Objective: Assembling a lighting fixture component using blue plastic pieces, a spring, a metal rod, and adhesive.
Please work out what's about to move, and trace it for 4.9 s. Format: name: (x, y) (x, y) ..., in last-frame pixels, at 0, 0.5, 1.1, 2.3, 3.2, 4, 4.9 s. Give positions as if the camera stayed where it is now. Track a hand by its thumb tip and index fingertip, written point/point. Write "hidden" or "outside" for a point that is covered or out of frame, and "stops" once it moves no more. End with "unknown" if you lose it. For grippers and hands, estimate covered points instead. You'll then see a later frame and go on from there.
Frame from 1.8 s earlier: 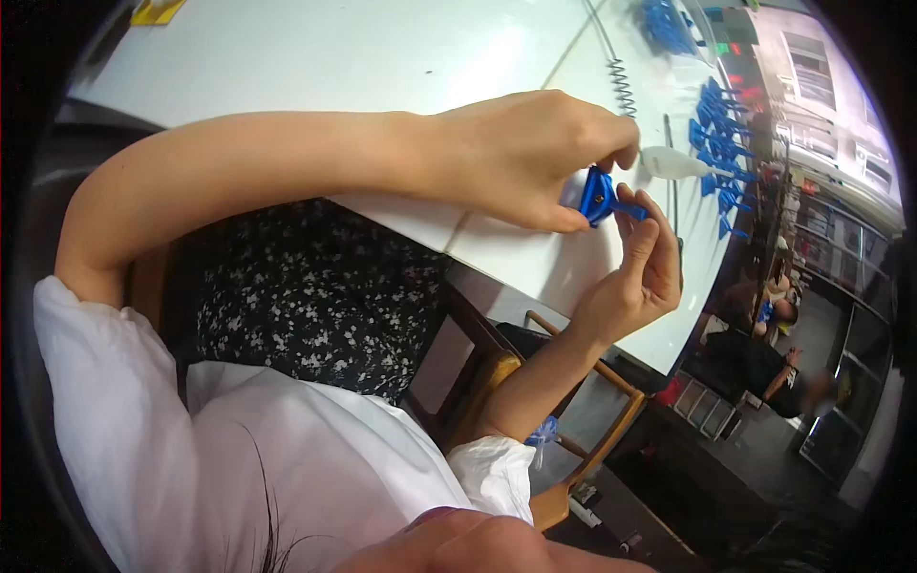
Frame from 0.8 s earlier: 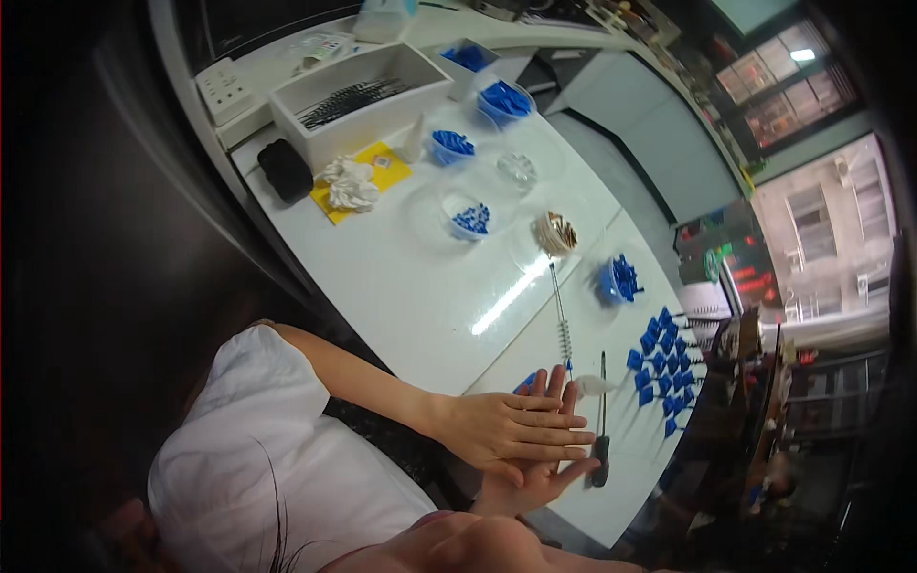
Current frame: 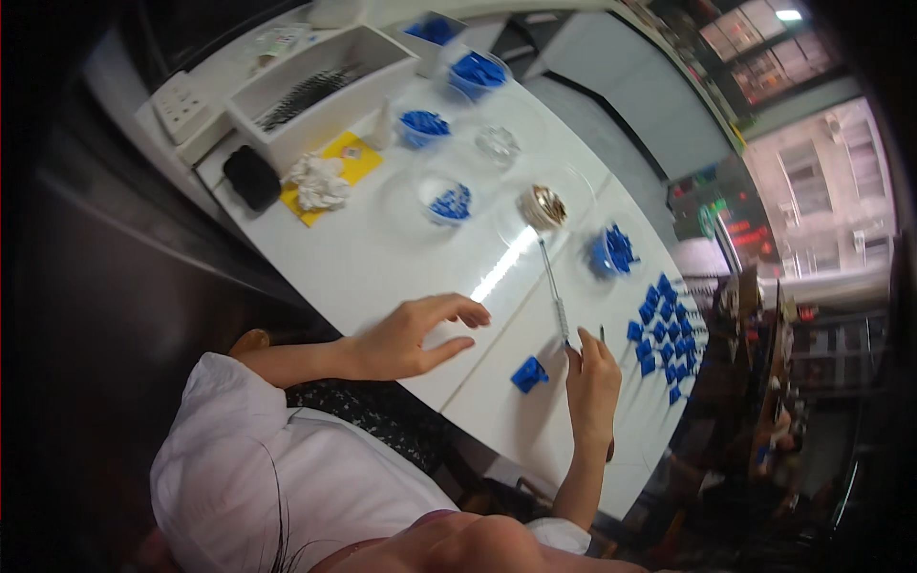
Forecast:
metal spring rod with blue ends: (559, 307) (575, 314) (592, 424) (620, 421) (565, 360) stops
white glue bottle: (590, 357) (590, 357) (590, 357) (590, 357) (590, 357) (579, 390) (580, 389)
left hand: (470, 343)/(483, 319) (449, 330)/(466, 315) (502, 413)/(516, 403) (520, 380)/(533, 370) (506, 383)/(525, 372) (510, 380)/(533, 366) (509, 375)/(532, 368)
right hand: (575, 350)/(584, 330) (582, 359)/(588, 349) (538, 422)/(566, 411) (603, 416)/(604, 408) (598, 376)/(615, 371) (591, 395)/(586, 373) (594, 392)/(592, 370)

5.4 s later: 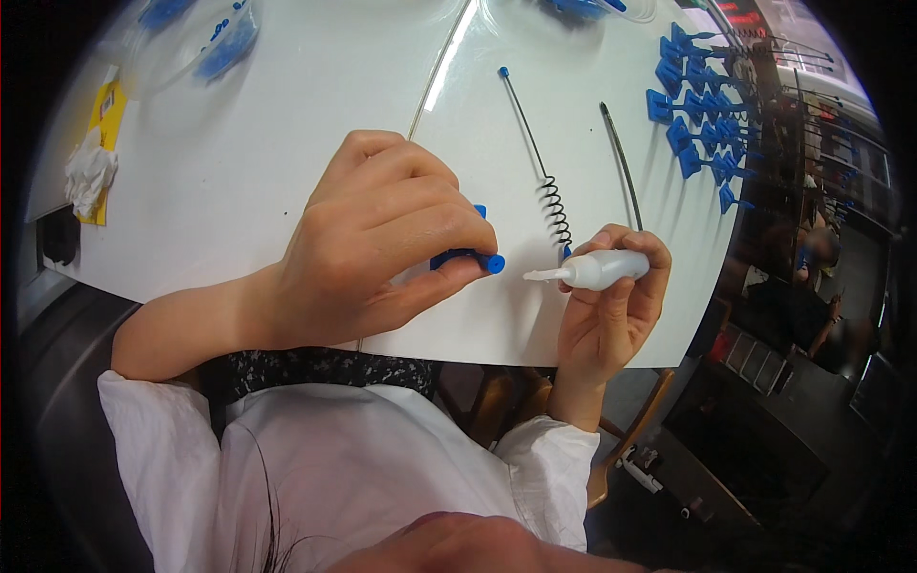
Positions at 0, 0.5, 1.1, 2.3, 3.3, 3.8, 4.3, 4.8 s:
blue plastic base with stem: (470, 255) (482, 264) (489, 263) hidden (492, 261) stops
white glue bottle: (600, 269) (605, 281) (644, 255) (633, 265) (632, 266) (637, 266) stops
right hand: (618, 279)/(626, 234) (627, 296)/(652, 257) (687, 277)/(700, 208) (670, 293)/(709, 229) (666, 291)/(707, 231) (674, 297)/(712, 234) (664, 288)/(698, 226) (669, 290)/(702, 228)

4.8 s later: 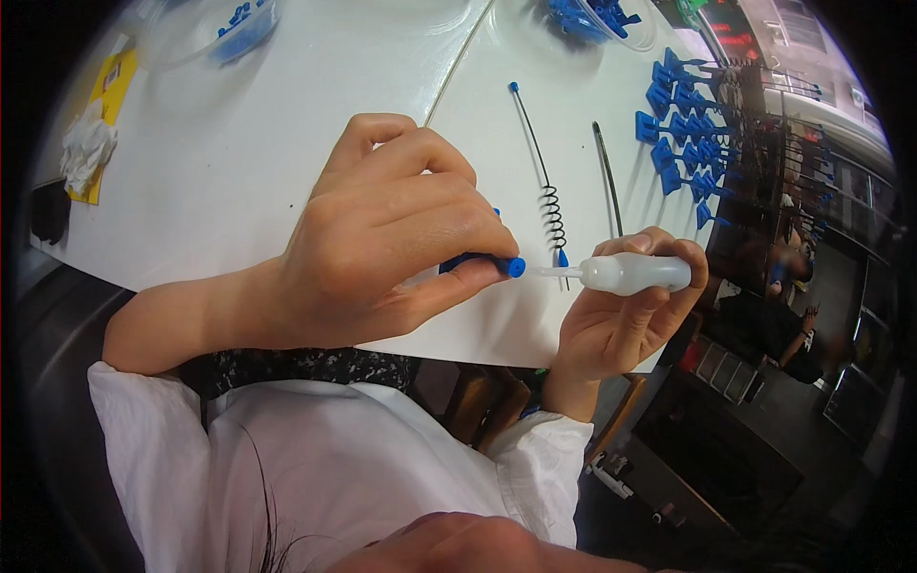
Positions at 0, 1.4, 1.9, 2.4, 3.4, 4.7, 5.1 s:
blue plastic base with stem: (493, 261) (504, 267) (509, 264) (509, 264) hidden (500, 261) (476, 243)
white glue bottle: (630, 274) (607, 308) (606, 307) (611, 311) (611, 312) (612, 315) (634, 227)
right hand: (652, 296)/(682, 243) (591, 320)/(639, 297) (581, 311)/(634, 297) (588, 318)/(638, 299) (587, 316)/(637, 301) (579, 320)/(638, 304) (608, 234)/(643, 205)

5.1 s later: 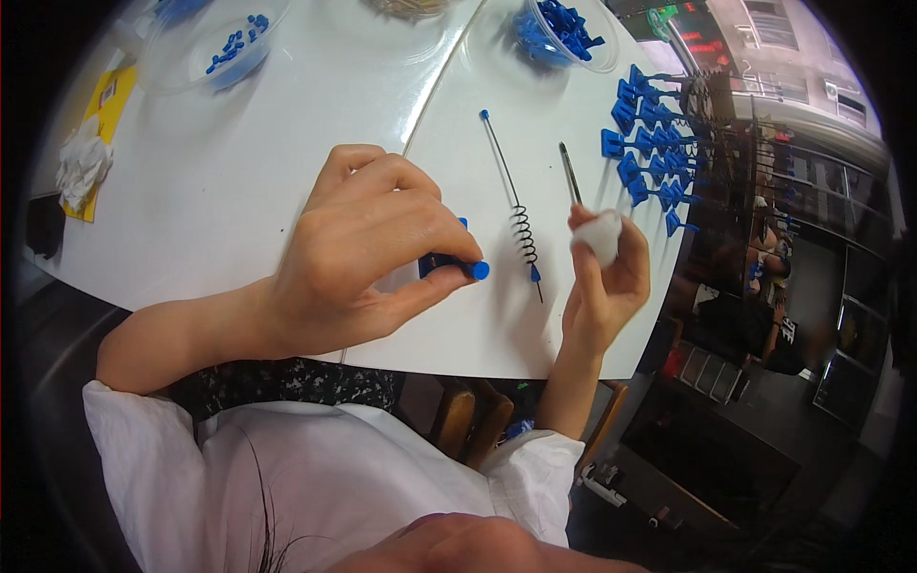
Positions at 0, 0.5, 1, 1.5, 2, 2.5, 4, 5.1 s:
metal spring rod with blue ends: (520, 221) (520, 221) (517, 217) (599, 288) (543, 309) (542, 303) (536, 298) (529, 297)
white glue bottle: (598, 238) (564, 193) stops
left hand: (435, 275)/(459, 256) (425, 270)/(451, 258) (426, 275)/(449, 264) (438, 271)/(455, 258) (450, 259)/(460, 248) unknown
right hand: (575, 246)/(607, 217) (569, 214)/(593, 191) (531, 268)/(541, 248) (542, 274)/(569, 259) (503, 282)/(532, 272) (506, 277)/(534, 268) (508, 266)/(551, 263) (504, 267)/(544, 264)

